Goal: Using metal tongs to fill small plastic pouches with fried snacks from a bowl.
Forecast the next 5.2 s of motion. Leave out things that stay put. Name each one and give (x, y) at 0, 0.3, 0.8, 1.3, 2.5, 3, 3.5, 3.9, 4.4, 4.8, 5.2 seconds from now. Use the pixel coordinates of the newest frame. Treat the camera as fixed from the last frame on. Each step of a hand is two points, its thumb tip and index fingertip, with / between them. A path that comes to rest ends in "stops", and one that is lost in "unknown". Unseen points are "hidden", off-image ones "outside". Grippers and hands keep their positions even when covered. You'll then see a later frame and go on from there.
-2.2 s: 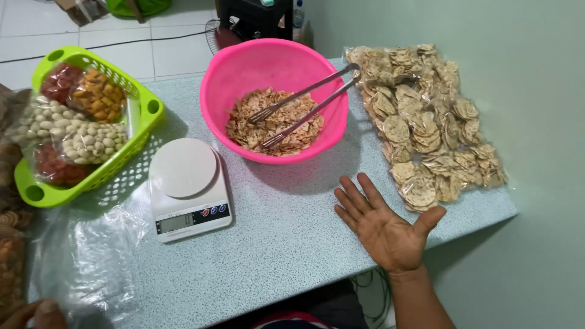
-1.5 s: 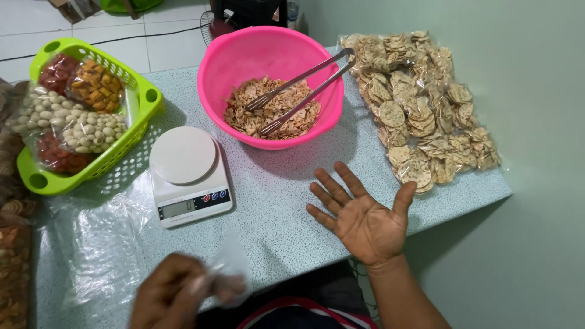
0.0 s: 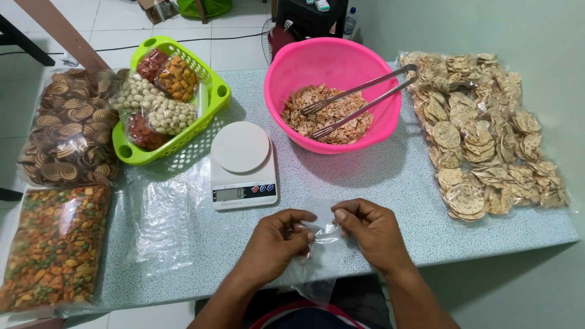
small clear plastic pouch: (322, 247) (323, 237) (322, 241) (323, 262) (321, 261) (322, 248) (314, 251) (317, 261) (315, 255) (315, 257) (320, 251)
pink plastic bowl of snacks: (333, 95) (333, 95) (333, 95) (333, 95) (333, 95) (333, 95) (339, 135) stops
metal tongs: (362, 99) (362, 99) (362, 99) (362, 99) (362, 99) (362, 99) (362, 99) (373, 147) (344, 148) (346, 148) (404, 124)
left hand: (313, 235)/(317, 222) (320, 230)/(318, 216) (315, 220)/(318, 194) (321, 223)/(326, 223) (313, 241)/(321, 231) (300, 231)/(301, 228) (298, 240)/(298, 232) (301, 246)/(303, 238) (297, 244)/(298, 237) (298, 245)/(300, 237) (304, 239)/(305, 232)
right hand: (337, 213)/(333, 213) (332, 213)/(331, 218) (328, 225)/(339, 229) (348, 226)/(341, 228) (328, 251)/(330, 248) (357, 173)/(359, 139) (366, 208)/(364, 184) (416, 129)/(425, 111) (335, 176)/(334, 137) (323, 179)/(326, 145) (378, 132)/(383, 126)

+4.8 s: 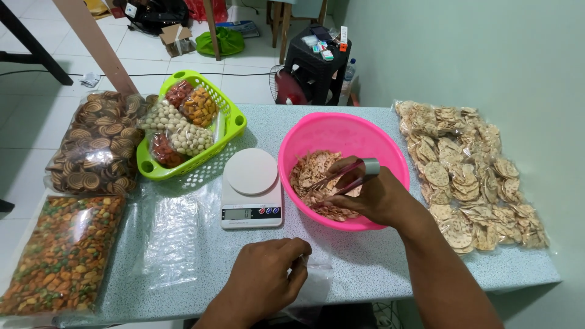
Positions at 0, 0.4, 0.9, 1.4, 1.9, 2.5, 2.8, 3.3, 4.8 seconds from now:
small clear plastic pouch: (317, 279) (322, 273) (331, 249) (329, 247) (327, 243) (321, 250) (322, 253) (324, 242) (316, 235)
metal tongs: (346, 180) (399, 162) (420, 194) (422, 207) (437, 196) (446, 205) (440, 208) (369, 183) (401, 206)
left hand: (302, 266)/(304, 259) (307, 260)/(309, 253) (314, 247)/(315, 241) (314, 245)/(312, 238) (313, 244)/(311, 236) (305, 247)/(302, 240) (308, 248)/(304, 243) (309, 244)/(310, 241) (302, 236)/(289, 191)
right hand: (327, 206)/(331, 176) (378, 166)/(382, 161) (404, 191)/(413, 181) (396, 210)/(412, 193) (424, 195)/(430, 180) (434, 208)/(442, 187) (418, 221)/(428, 192) (349, 188)/(350, 183) (380, 207)/(397, 197)

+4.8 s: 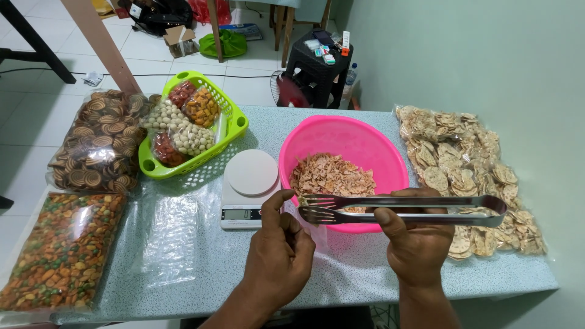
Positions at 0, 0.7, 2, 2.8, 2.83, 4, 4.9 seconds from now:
metal tongs: (402, 209) (408, 218) (417, 218) (346, 245) (345, 245) (397, 239) (417, 218)
left hand: (303, 237)/(292, 192) (301, 233)/(292, 191) (304, 235)/(306, 201) (306, 236)/(310, 204) (305, 236)/(310, 204) (291, 238)/(319, 243) (281, 234)/(290, 231)
right hand: (381, 210)/(398, 200) (381, 220)/(399, 207) (387, 231)/(405, 203) (329, 266)/(317, 239) (328, 267)/(318, 244) (389, 261)/(365, 238) (384, 227)/(388, 224)

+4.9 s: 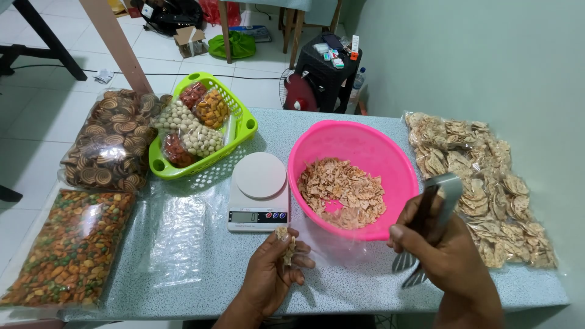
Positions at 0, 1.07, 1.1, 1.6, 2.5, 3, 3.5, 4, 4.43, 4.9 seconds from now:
small clear plastic pouch: (324, 242) (323, 245) (323, 245) (325, 246) (325, 248) (315, 243) (314, 238) stops
metal tongs: (428, 226) (392, 222) (393, 222) (401, 217) (448, 205) (379, 188) (386, 183) (453, 178) (435, 182) (417, 188)
left hand: (287, 237)/(297, 234) (294, 240)/(301, 239) (294, 240)/(301, 239) (298, 243)/(303, 242) (301, 242)/(304, 242) (281, 234)/(294, 231) (281, 233)/(293, 223) (283, 235)/(289, 227) (283, 235)/(290, 228) (283, 233)/(293, 230)
right hand: (394, 234)/(398, 231) (362, 238)/(366, 228) (363, 237)/(369, 228) (367, 229)/(375, 224) (487, 209)/(447, 178) (374, 181)/(377, 172) (370, 195)/(380, 184) (435, 189)/(445, 164) (405, 198)/(416, 173) (391, 210)/(400, 175)

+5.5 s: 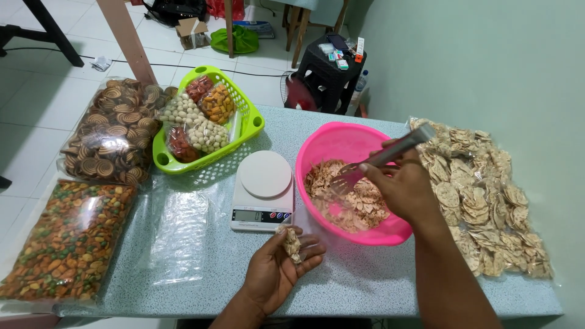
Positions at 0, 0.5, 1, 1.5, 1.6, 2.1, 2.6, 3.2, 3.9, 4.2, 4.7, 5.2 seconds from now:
small clear plastic pouch: (322, 232) (322, 233) (323, 233) (321, 233) (322, 233) (322, 234) (326, 233) (325, 238) (321, 244) (321, 244) (347, 256) (350, 258)
metal tongs: (384, 159) (397, 168) (452, 172) (484, 170) (492, 177) (423, 176) (460, 179) (493, 181) (453, 174) (556, 229) (417, 235) (393, 228)
left hand: (286, 230)/(302, 232) (286, 232)/(302, 234) (287, 232)/(301, 234) (288, 233)/(302, 235) (288, 233)/(303, 235) (287, 233)/(302, 236) (293, 234)/(303, 236) (300, 235)/(299, 232) (309, 243)/(299, 241) (310, 246)/(301, 245) (328, 270)/(320, 249) (345, 261)/(348, 243)
right hand: (362, 167)/(381, 150) (376, 176)/(381, 170) (439, 178)/(444, 158) (464, 183)/(474, 153) (474, 187)/(482, 155) (401, 191)/(407, 164) (435, 187)/(449, 168) (473, 186)/(479, 165) (420, 186)/(433, 167) (494, 216)/(515, 211) (379, 252)/(395, 246) (360, 254)/(374, 244)

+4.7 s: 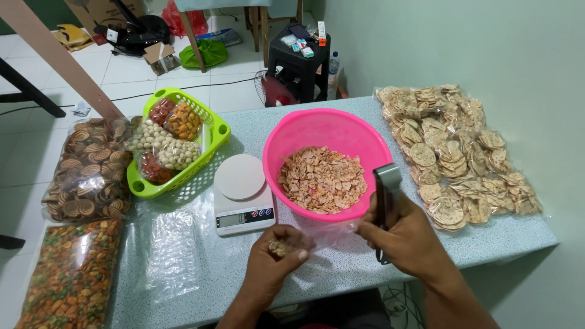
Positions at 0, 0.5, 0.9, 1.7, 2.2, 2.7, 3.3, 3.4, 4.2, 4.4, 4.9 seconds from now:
small clear plastic pouch: (324, 238) (323, 239) (320, 233) (310, 246) (306, 235) (312, 235) (308, 232) (307, 232) (311, 230) (307, 230) (304, 232)
metal tongs: (386, 203) (359, 202) (376, 218) (350, 214) (366, 208) (415, 149) (351, 168) (354, 164) (406, 176) (372, 147) (297, 134)
left hand: (310, 255)/(300, 237) (317, 243)/(317, 226) (308, 229)/(306, 231) (306, 228)/(308, 236) (287, 224)/(284, 233) (299, 226)/(297, 238) (294, 225)/(293, 236) (294, 225)/(293, 235) (294, 220)/(295, 227) (293, 220)/(292, 227) (290, 221)/(289, 233)
right hand: (354, 227)/(367, 218) (333, 234)/(345, 221) (335, 239)/(345, 235) (307, 234)/(310, 231) (328, 223)/(339, 214) (423, 141)/(391, 144) (333, 188)/(344, 185) (336, 180)/(346, 176) (387, 181)/(395, 156) (348, 153)/(356, 143) (276, 144)/(293, 139)

